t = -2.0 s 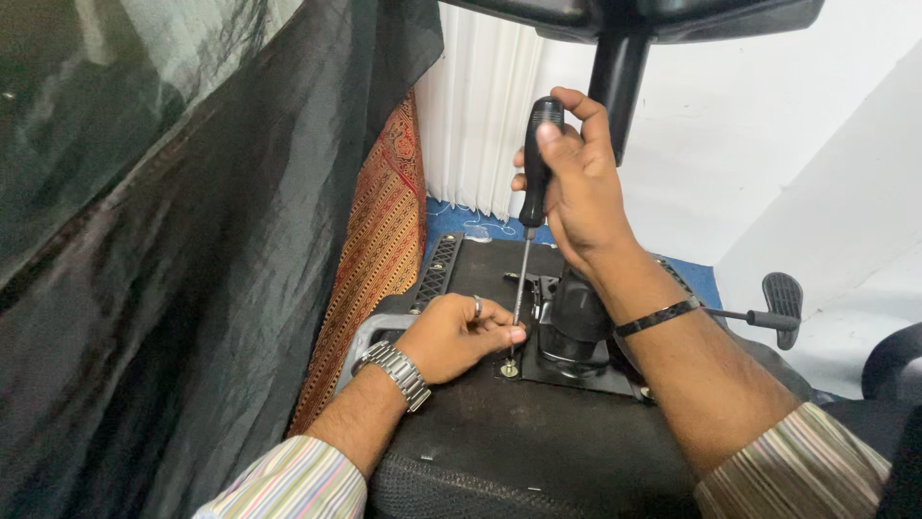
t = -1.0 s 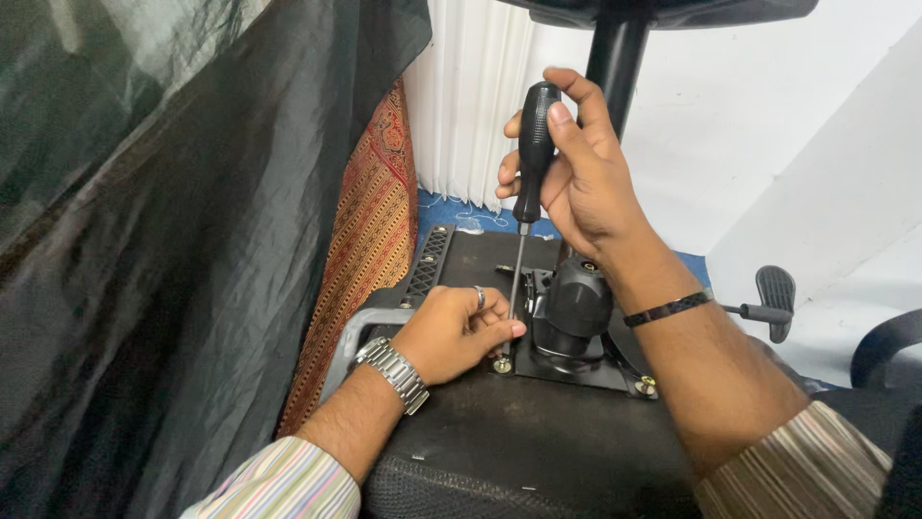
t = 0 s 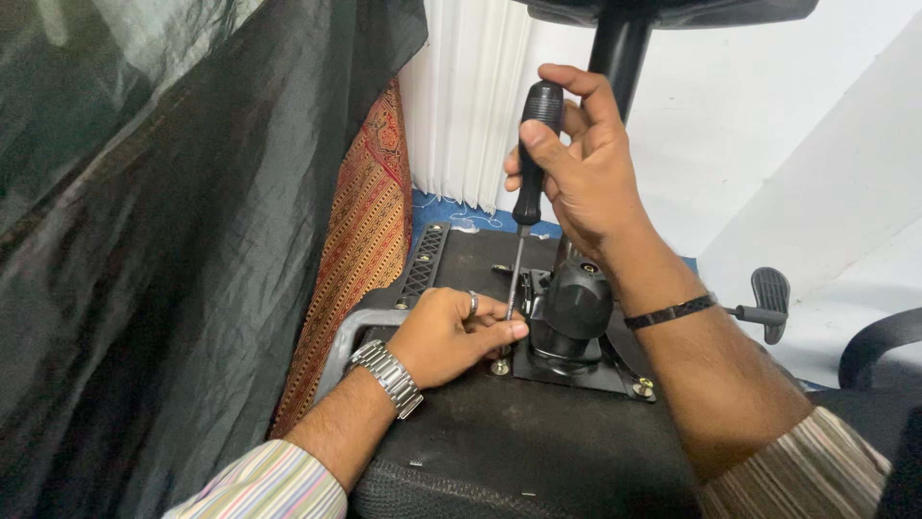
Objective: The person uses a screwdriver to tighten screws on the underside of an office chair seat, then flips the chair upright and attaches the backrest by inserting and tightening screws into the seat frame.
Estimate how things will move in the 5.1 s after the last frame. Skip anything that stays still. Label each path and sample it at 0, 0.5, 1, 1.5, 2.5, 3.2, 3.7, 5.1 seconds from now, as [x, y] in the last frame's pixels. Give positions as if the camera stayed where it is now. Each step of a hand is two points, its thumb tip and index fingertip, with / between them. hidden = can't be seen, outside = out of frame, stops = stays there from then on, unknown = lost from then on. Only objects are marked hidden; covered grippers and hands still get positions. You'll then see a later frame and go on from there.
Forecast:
left hand: [511, 332]/[510, 323] [517, 328]/[523, 319] [517, 337]/[513, 333] [508, 325]/[514, 319] [514, 326]/[505, 324] [510, 317]/[515, 303] [507, 335]/[512, 328] [511, 355]/[496, 351]
right hand: [527, 120]/[542, 66] [496, 139]/[527, 79] [501, 126]/[527, 60] [519, 126]/[517, 75] [503, 128]/[538, 65] [541, 122]/[535, 76] [531, 116]/[535, 84] [594, 98]/[514, 145]

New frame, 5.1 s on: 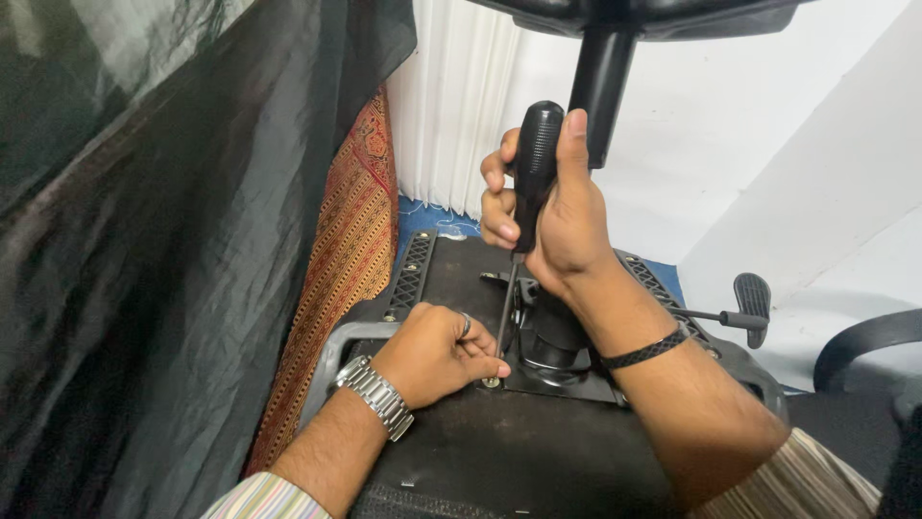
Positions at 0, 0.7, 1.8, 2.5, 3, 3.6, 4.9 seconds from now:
black-handled screwdriver: [524, 231] [525, 229] [523, 239] [532, 235] [526, 241] [504, 241] [510, 246]
left hand: [505, 370]/[489, 365] [499, 356]/[478, 363] [502, 345]/[493, 351] [510, 338]/[520, 323] [509, 343]/[513, 325] [505, 347]/[499, 348] [502, 348]/[496, 337]
right hand: [591, 115]/[510, 159] [596, 120]/[526, 119] [517, 142]/[558, 101] [554, 140]/[563, 101] [584, 144]/[538, 109] [541, 169]/[519, 92] [492, 156]/[524, 100]

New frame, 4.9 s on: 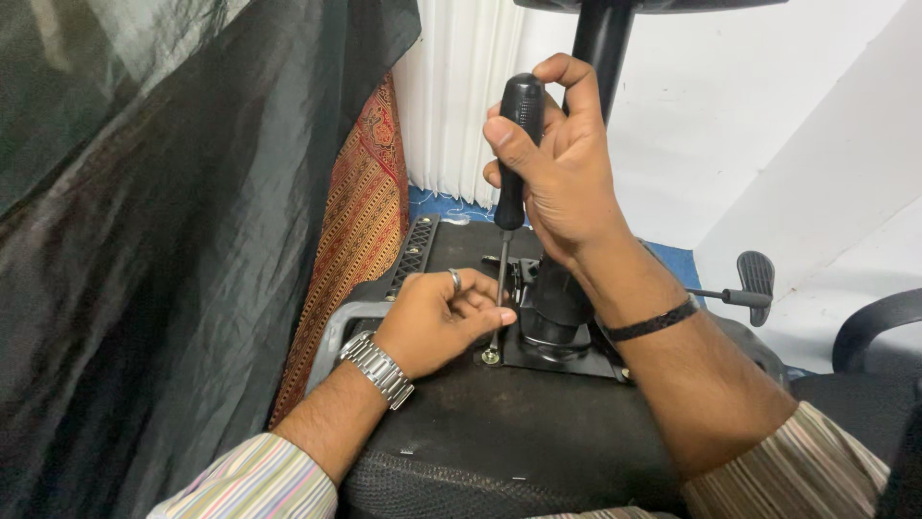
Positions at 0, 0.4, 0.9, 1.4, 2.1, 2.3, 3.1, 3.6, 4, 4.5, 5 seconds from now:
black-handled screwdriver: [510, 212] [518, 208] [527, 209] [534, 209] [500, 206] [518, 206] [524, 205] [521, 209] [516, 215] [522, 216] [532, 207]
left hand: [504, 317]/[499, 307] [499, 325]/[501, 307] [513, 327]/[520, 306] [514, 325]/[510, 308] [501, 311]/[507, 307] [504, 324]/[506, 312] [498, 330]/[507, 319] [508, 326]/[497, 313] [499, 327]/[502, 318] stops
right hand: [492, 121]/[523, 66] [531, 115]/[536, 59] [515, 142]/[533, 83] [536, 108]/[548, 86] [525, 125]/[515, 72] [548, 129]/[514, 73] [550, 103]/[546, 68] [544, 101]/[533, 74] [529, 111]/[527, 59] [528, 117]/[528, 78] [578, 108]/[549, 69]

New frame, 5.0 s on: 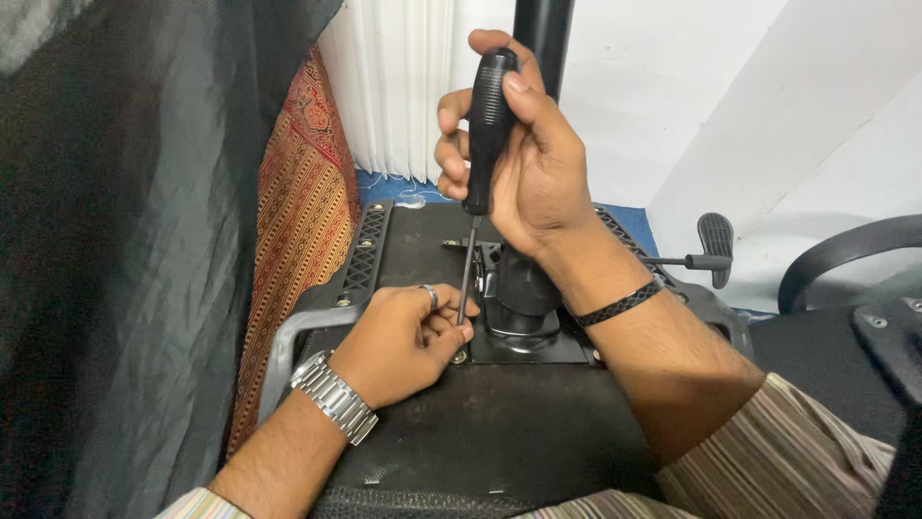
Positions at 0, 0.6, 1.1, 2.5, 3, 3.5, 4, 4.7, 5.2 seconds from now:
black-handled screwdriver: [478, 199] [461, 200] [470, 200] [484, 205] [473, 207] [468, 205] [459, 210] [475, 213] [482, 219]
left hand: [468, 331]/[468, 320] [471, 318]/[470, 307] [466, 308]/[482, 297] [478, 336]/[471, 332] [475, 338]/[467, 338] [456, 346]/[459, 338] [457, 347]/[467, 342] stops
right hand: [515, 85]/[481, 41] [456, 97]/[472, 45] [523, 72]/[463, 48] [534, 83]/[472, 59] [468, 97]/[468, 57] [499, 89]/[465, 59] [446, 110]/[453, 61] [473, 83]/[469, 81] [518, 74]/[477, 72]

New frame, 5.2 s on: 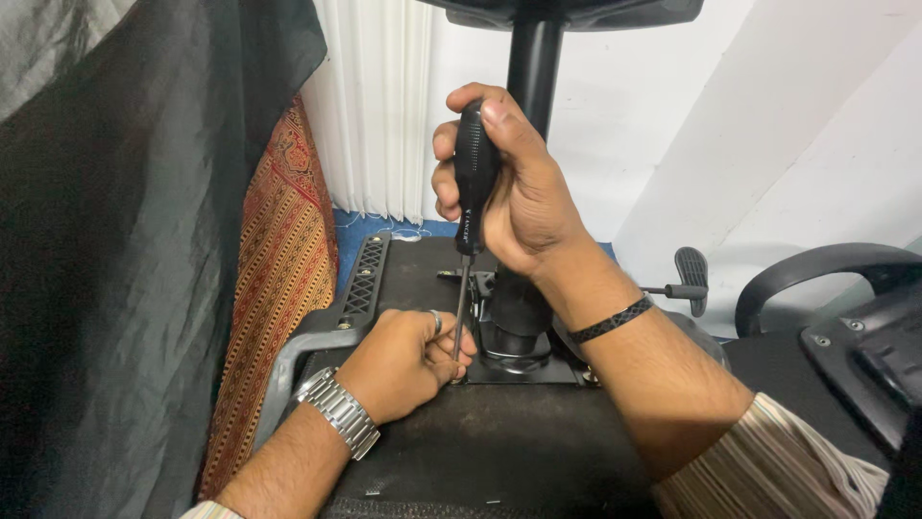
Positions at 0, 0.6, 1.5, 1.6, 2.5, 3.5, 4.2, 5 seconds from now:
black-handled screwdriver: [470, 236] [443, 235] [466, 228] [461, 232] [457, 233] [436, 226] [450, 217] [547, 186]
left hand: [450, 361]/[461, 358] [450, 360]/[453, 363] [468, 363]/[468, 347] [471, 362]/[466, 355] [462, 364]/[457, 349] [463, 352]/[451, 353] [453, 326]/[448, 348] [457, 338]/[452, 337]
right hand: [496, 107]/[459, 106] [423, 113]/[410, 105] [455, 99]/[451, 109] [449, 104]/[443, 120] [449, 88]/[444, 122] [408, 66]/[405, 119] [455, 55]/[441, 120] [622, 16]/[592, 51]

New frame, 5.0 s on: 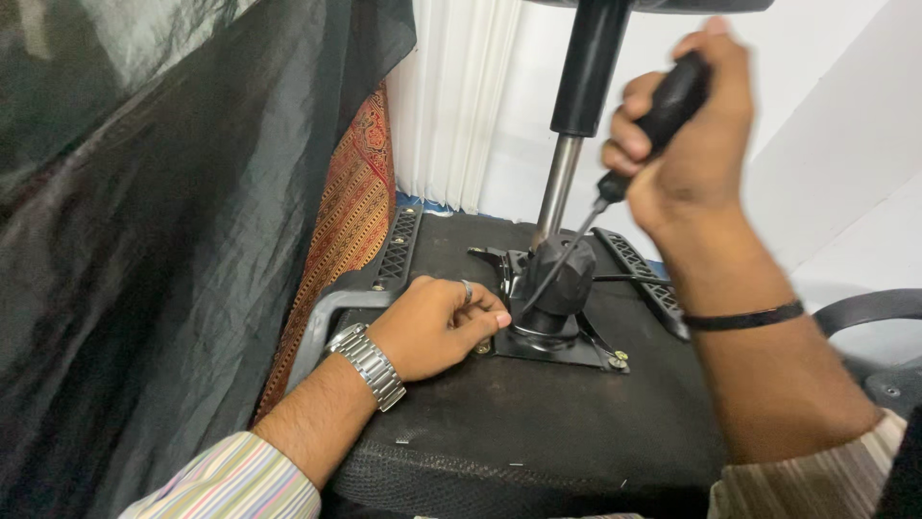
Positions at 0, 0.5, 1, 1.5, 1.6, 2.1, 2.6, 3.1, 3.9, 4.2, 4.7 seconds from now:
black-handled screwdriver: [615, 185] [704, 224] [719, 196] [701, 215] [695, 218] [690, 218] [692, 218] [693, 219] [676, 217] stops
left hand: [499, 322]/[493, 322] [502, 332]/[497, 321] [499, 338]/[495, 328] [499, 340]/[495, 330] [499, 340]/[495, 330] [538, 329]/[526, 318] [626, 386]/[605, 359] [628, 374]/[607, 361] [622, 370]/[625, 337] [628, 373]/[626, 333] [625, 353]/[625, 340]
right hand: [725, 21]/[686, 55] [827, 92]/[756, 107] [790, 82]/[798, 72] [744, 90]/[760, 78] [734, 96]/[750, 85] [732, 97]/[741, 86] [742, 94]/[746, 86] [749, 94]/[744, 80] [686, 110]/[715, 77] [677, 117]/[710, 87] [689, 104]/[705, 71]

